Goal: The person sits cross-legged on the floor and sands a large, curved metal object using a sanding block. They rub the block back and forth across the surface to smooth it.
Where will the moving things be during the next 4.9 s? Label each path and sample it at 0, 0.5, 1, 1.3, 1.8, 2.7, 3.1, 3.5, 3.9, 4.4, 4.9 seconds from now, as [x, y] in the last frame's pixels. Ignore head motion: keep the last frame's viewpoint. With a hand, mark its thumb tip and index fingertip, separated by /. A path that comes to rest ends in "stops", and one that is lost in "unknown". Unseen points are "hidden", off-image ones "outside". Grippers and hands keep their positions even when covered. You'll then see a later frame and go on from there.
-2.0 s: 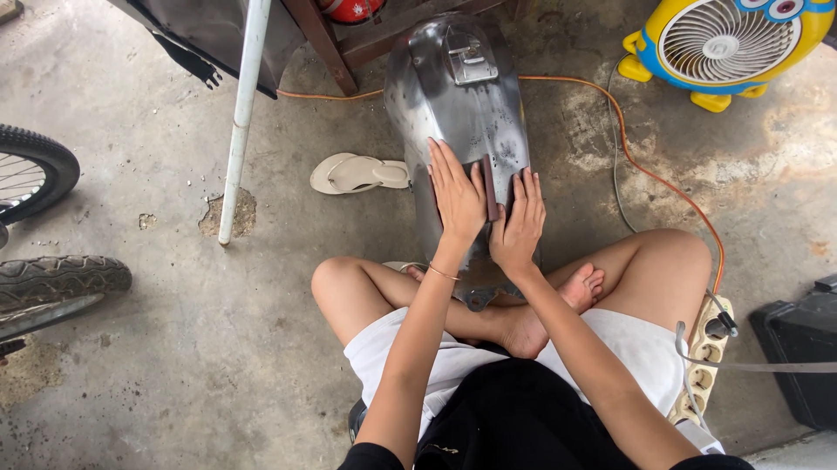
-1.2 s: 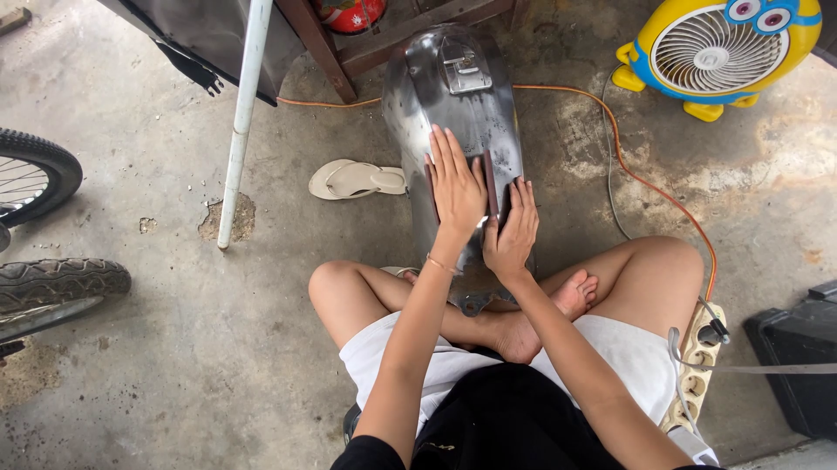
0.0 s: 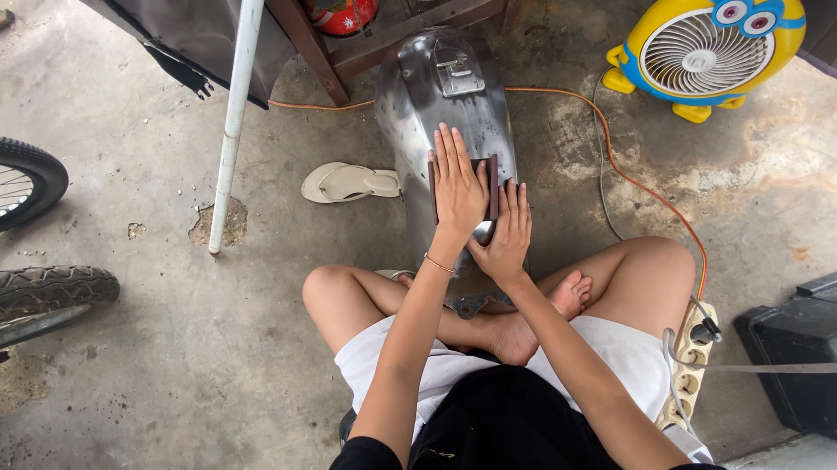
dark sandpaper sheet with curled maroon edges: [464, 191] [447, 150] [463, 192] [452, 158] [457, 177] [449, 153] [461, 188] [457, 177] [441, 145] [459, 193] [444, 148]
left hand: [483, 159]/[454, 128] [463, 122]/[430, 96] [480, 160]/[451, 131] [469, 131]/[436, 103] [475, 148]/[445, 118] [465, 124]/[434, 98] [479, 158]/[452, 127] [476, 147]/[447, 117] [455, 119]/[421, 96] [478, 163]/[449, 133] [460, 119]/[429, 92]

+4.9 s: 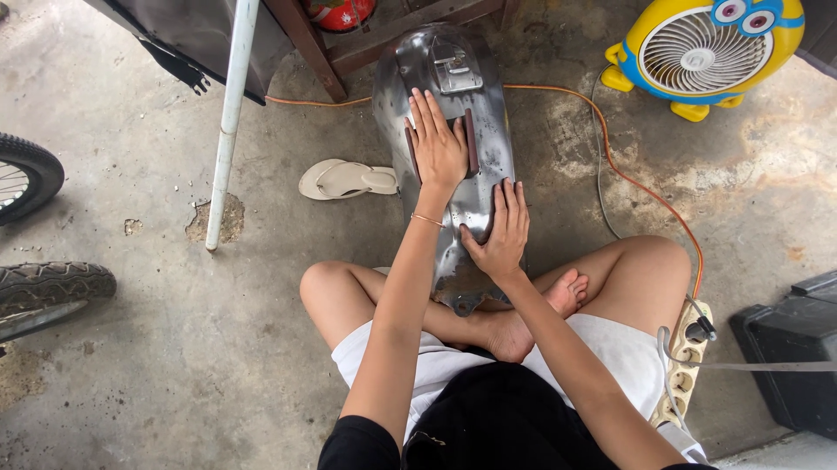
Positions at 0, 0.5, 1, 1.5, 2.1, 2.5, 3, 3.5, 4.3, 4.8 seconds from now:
dark sandpaper sheet with curled maroon edges: [442, 148] [453, 193] [445, 154] [449, 178] [442, 151] [446, 173] [450, 169] [444, 158] [438, 141] [455, 192]
left hand: [458, 119]/[427, 91] [471, 163]/[443, 132] [460, 125]/[429, 98] [466, 148]/[436, 119] [458, 123]/[426, 96] [464, 143]/[433, 115] [466, 141]/[436, 112] [460, 132]/[428, 106] [455, 114]/[422, 89] [473, 162]/[445, 131]
right hand: [457, 222]/[494, 184] [458, 223]/[493, 186] [459, 224]/[494, 185] [474, 227]/[491, 187] [485, 223]/[492, 187] stops

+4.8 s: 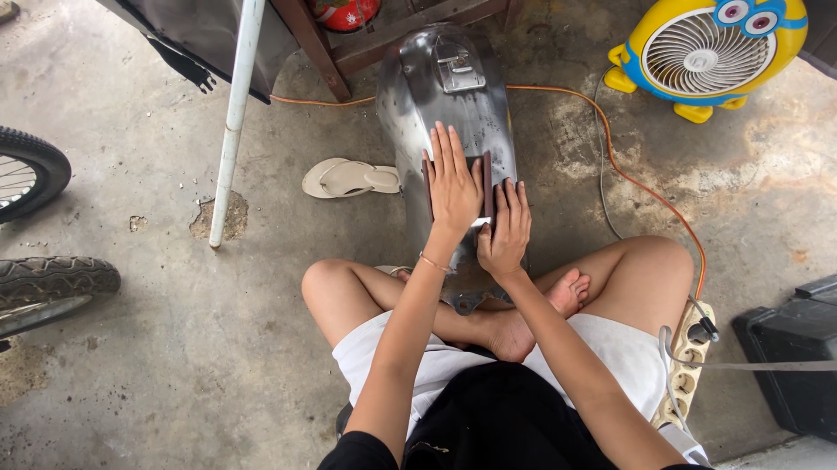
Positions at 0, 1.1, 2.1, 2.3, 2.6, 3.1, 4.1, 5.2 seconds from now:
dark sandpaper sheet with curled maroon edges: [459, 188] [456, 184] [451, 176] [453, 184] [449, 154] [453, 160] [444, 148] [452, 147]
left hand: [478, 158]/[450, 126] [475, 154]/[448, 123] [470, 147]/[441, 117] [473, 155]/[445, 124] [469, 125]/[440, 95] [471, 133]/[442, 102] [463, 119]/[432, 93] [473, 120]/[441, 89]

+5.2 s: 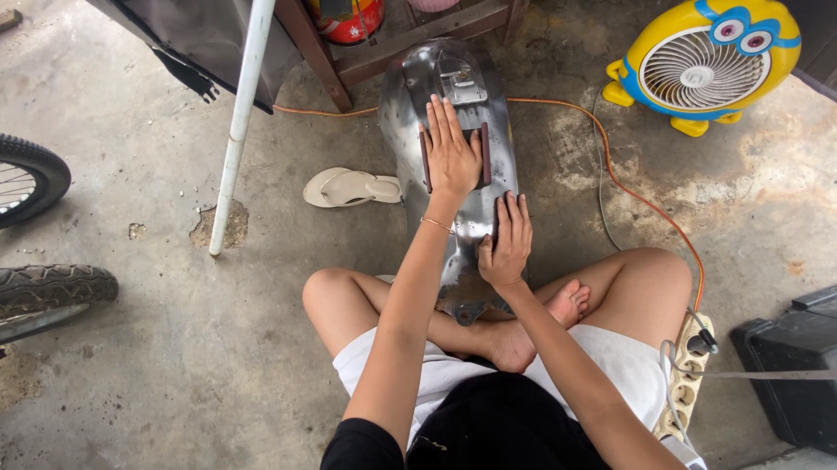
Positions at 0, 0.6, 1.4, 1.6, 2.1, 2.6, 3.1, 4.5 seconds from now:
dark sandpaper sheet with curled maroon edges: [455, 158] [477, 204] [465, 213] [459, 197] [449, 153] [464, 201] [449, 149] [455, 166]
left hand: [476, 132]/[445, 100] [498, 179]/[473, 144] [488, 199]/[475, 170] [479, 184]/[465, 154] [468, 142]/[454, 112] [485, 190]/[476, 156] [470, 141]/[455, 110] [475, 157]/[462, 126]
right hand: [489, 232]/[496, 196] [503, 228]/[507, 197] [504, 211]/[510, 206] [501, 222]/[526, 192] [454, 245]/[500, 200] stops

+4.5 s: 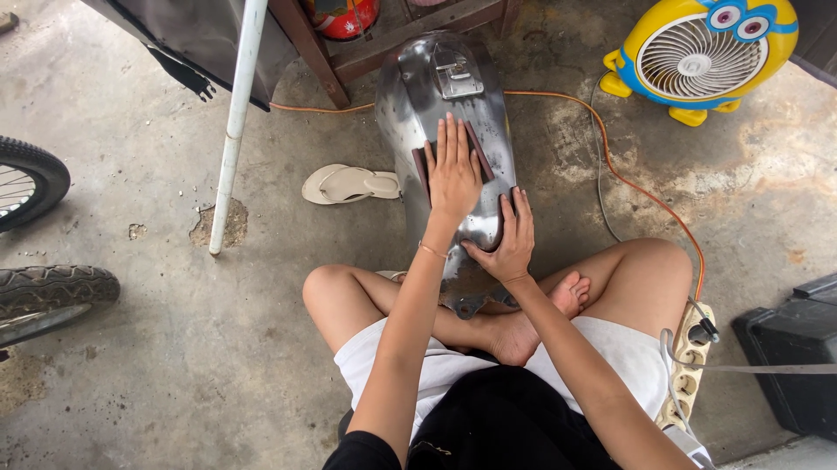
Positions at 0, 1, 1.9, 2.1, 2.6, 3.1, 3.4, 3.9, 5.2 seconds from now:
dark sandpaper sheet with curled maroon edges: [454, 162] [460, 164] [447, 150] [450, 162] [451, 195] [449, 193] [444, 192] [445, 192] [457, 200]
left hand: [474, 153]/[461, 121] [483, 142]/[464, 111] [466, 128]/[445, 100] [467, 138]/[448, 110] [464, 171]/[447, 142] [462, 168]/[443, 142] [459, 167]/[440, 140] [468, 173]/[456, 141] [479, 180]/[459, 142]
right hand: [458, 239]/[500, 196] [458, 238]/[498, 195] [457, 239]/[498, 195] [457, 239]/[498, 196] [458, 233]/[498, 193] [459, 231]/[497, 192] [456, 232]/[496, 192] [455, 236]/[500, 192] [480, 221]/[500, 184]

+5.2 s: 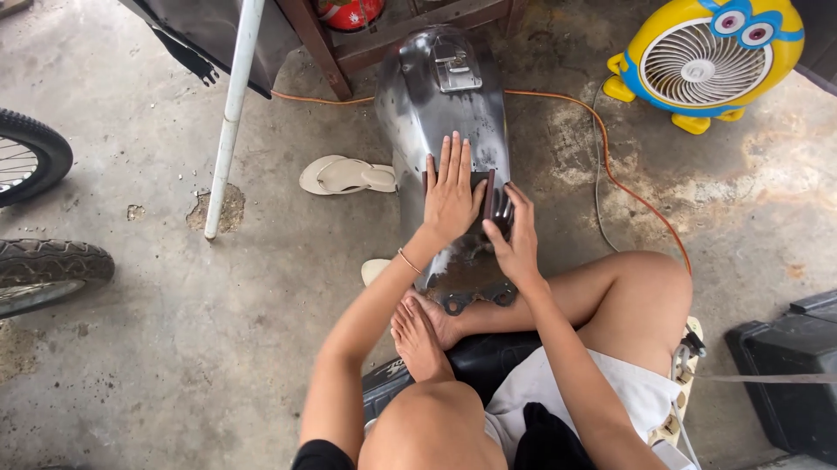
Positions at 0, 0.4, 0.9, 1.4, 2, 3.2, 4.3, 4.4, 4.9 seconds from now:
dark sandpaper sheet with curled maroon edges: [460, 201] [474, 196] [473, 169] [470, 189] [474, 166] [464, 180] [466, 200] [469, 209] [471, 173]
left hand: [484, 182]/[465, 142] [479, 169]/[458, 133] [460, 170]/[461, 138] [447, 184]/[443, 156] [436, 160]/[419, 140] [427, 175]/[421, 187] [431, 194]/[426, 206] [433, 202]/[428, 211] [467, 168]/[470, 138]
right hand: [482, 223]/[505, 187] [498, 202]/[503, 174] [459, 181]/[471, 148] [461, 189]/[487, 157] [456, 165]/[489, 132] [444, 184]/[476, 144] [448, 204]/[478, 161] [449, 212]/[479, 170] [460, 179]/[478, 140]

